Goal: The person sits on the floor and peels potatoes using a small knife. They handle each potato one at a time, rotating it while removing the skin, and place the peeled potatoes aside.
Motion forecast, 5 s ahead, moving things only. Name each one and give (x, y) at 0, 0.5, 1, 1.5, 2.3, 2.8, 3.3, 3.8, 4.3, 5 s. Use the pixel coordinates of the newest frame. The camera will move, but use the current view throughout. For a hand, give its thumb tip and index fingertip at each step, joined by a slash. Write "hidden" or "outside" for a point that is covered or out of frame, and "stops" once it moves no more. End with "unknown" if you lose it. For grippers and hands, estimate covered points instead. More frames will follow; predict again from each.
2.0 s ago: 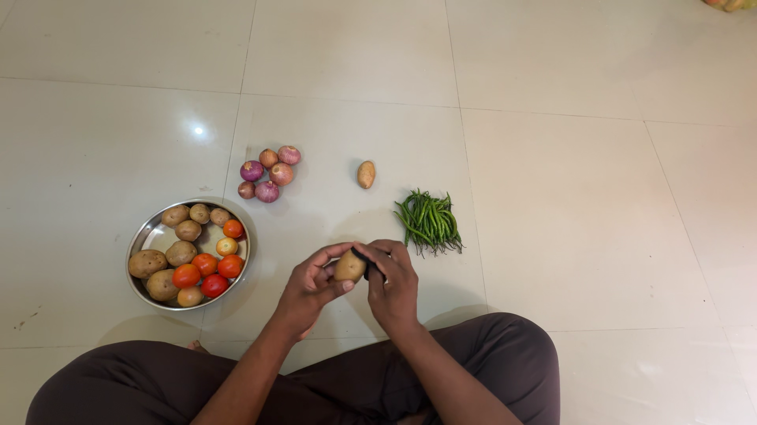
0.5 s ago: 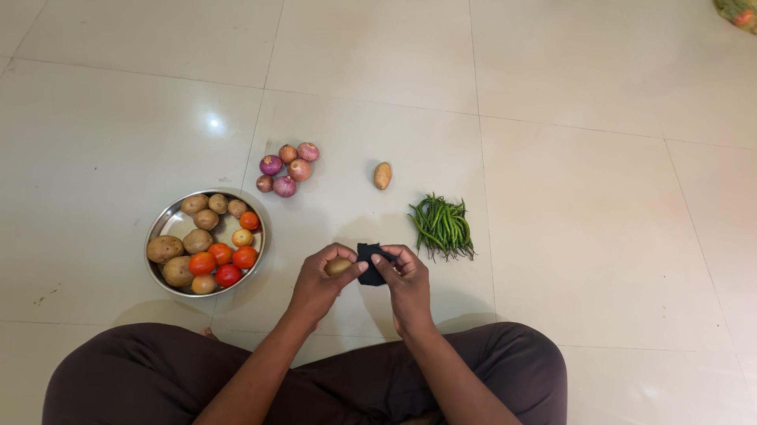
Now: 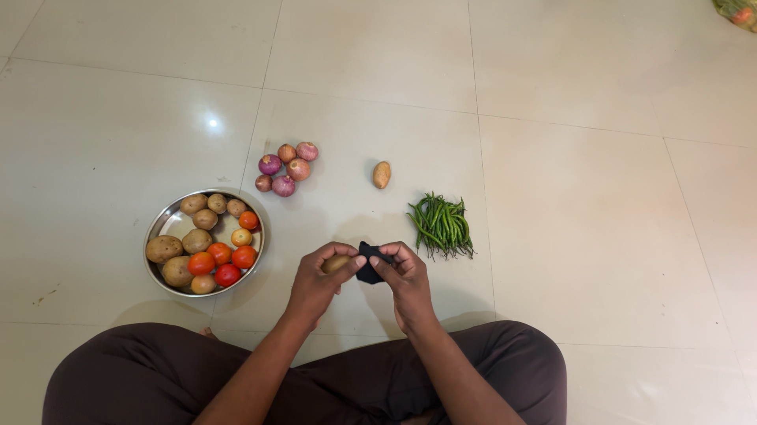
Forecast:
oval brown potato: (336, 264) (337, 267) (333, 264) (333, 264) (329, 262) (337, 275) (340, 271) (340, 276) (356, 261) (369, 259)
small black cloth: (370, 263) (369, 265) (370, 274) (365, 276) (363, 266) (364, 271) (369, 271) (374, 262) (392, 252) (388, 257)
left hand: (362, 261)/(357, 261) (358, 259)/(356, 261) (359, 258)/(355, 260) (352, 251)/(352, 259) (353, 253)/(348, 255) (350, 254)/(353, 260) (350, 251)/(351, 254) (366, 273)/(359, 275) (348, 270)/(366, 241) (368, 284)/(367, 238)
right hand: (374, 259)/(376, 253) (374, 257)/(371, 239) (365, 268)/(367, 244) (369, 265)/(371, 251) (373, 263)/(378, 257) (374, 257)/(368, 249) (372, 259)/(365, 254) (383, 250)/(380, 251) (395, 247)/(396, 238) (392, 261)/(380, 239)

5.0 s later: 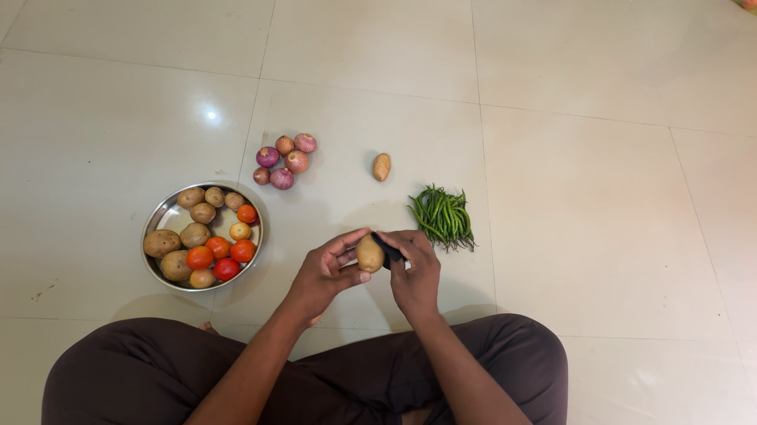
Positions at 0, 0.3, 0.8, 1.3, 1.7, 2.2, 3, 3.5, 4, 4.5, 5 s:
oval brown potato: (369, 253) (358, 241) (363, 240) (368, 255) (370, 256) (366, 239) (361, 255) (366, 254) (370, 256) (361, 255) (352, 240)
small black cloth: (388, 250) (361, 253) (364, 251) (377, 242) (379, 241) (372, 249) (371, 242) (373, 245) (394, 244) (380, 247) (368, 256)
left hand: (368, 278)/(367, 232) (359, 265)/(357, 225) (359, 269)/(360, 224) (362, 275)/(368, 232) (363, 279)/(369, 234) (359, 267)/(361, 226) (365, 271)/(366, 234) (361, 274)/(371, 235) (365, 276)/(372, 239) (358, 257)/(362, 236) (345, 243)/(348, 223)
right hand: (393, 255)/(380, 233) (378, 270)/(360, 252) (374, 268)/(360, 254) (387, 258)/(373, 240) (392, 252)/(375, 236) (373, 272)/(356, 256) (381, 258)/(368, 243) (390, 256)/(373, 238) (406, 247)/(392, 228) (381, 259)/(367, 244) (382, 267)/(368, 252)

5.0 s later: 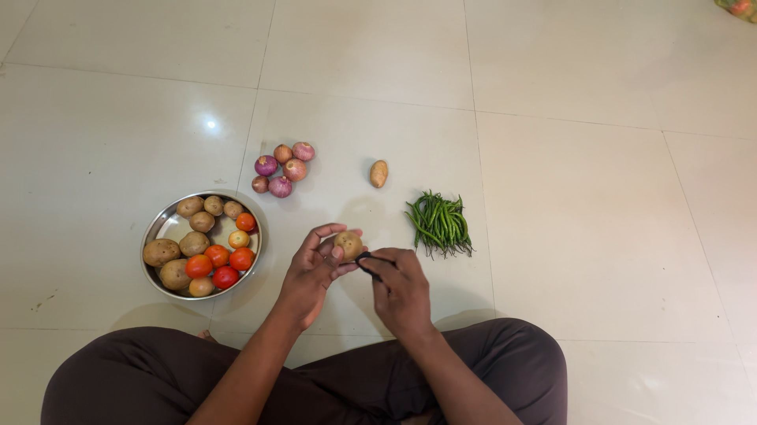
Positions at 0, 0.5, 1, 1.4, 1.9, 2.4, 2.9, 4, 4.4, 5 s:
oval brown potato: (349, 246) (357, 250) (372, 268) (361, 264) (354, 249) (368, 265) (363, 260) (355, 254) (356, 259) (355, 262)
small black cloth: (365, 261) (374, 265) (385, 253) (361, 257) (361, 264) (386, 257) (382, 259) (380, 258) (366, 254) (362, 263)
left hand: (342, 249)/(346, 229) (358, 266)/(357, 236) (372, 291)/(362, 235) (369, 285)/(354, 227) (360, 272)/(353, 238) (367, 287)/(367, 247) (359, 285)/(367, 239) (354, 265)/(344, 232) (345, 251)/(347, 240) (348, 254)/(358, 242)
right hand: (379, 272)/(365, 257) (378, 269)/(370, 249) (394, 261)/(377, 242) (382, 269)/(363, 254) (372, 274)/(355, 260) (393, 260)/(374, 239) (392, 259)/(376, 241) (389, 263)/(374, 246) (376, 266)/(364, 249) (378, 272)/(366, 256)

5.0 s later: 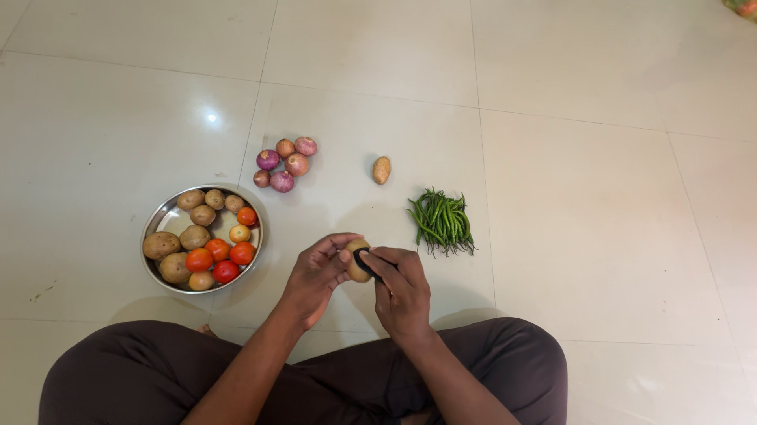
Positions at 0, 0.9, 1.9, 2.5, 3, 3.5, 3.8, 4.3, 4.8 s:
small black cloth: (364, 261) (359, 262) (365, 254) (386, 254) (379, 256) (365, 262) (385, 257) (373, 255) (362, 255)
left hand: (350, 252)/(359, 240) (334, 235)/(357, 234) (366, 278)/(362, 241) (363, 266)/(360, 235) (362, 270)/(361, 240) (362, 272)/(361, 240) (366, 283)/(363, 238) (361, 280)/(355, 230) (360, 273)/(346, 224)
right hand: (380, 271)/(368, 254) (374, 272)/(360, 257) (380, 268)/(365, 248) (393, 255)/(384, 235) (385, 261)/(374, 237) (380, 273)/(362, 254) (397, 262)/(376, 240) (390, 263)/(367, 247) (379, 269)/(362, 255)

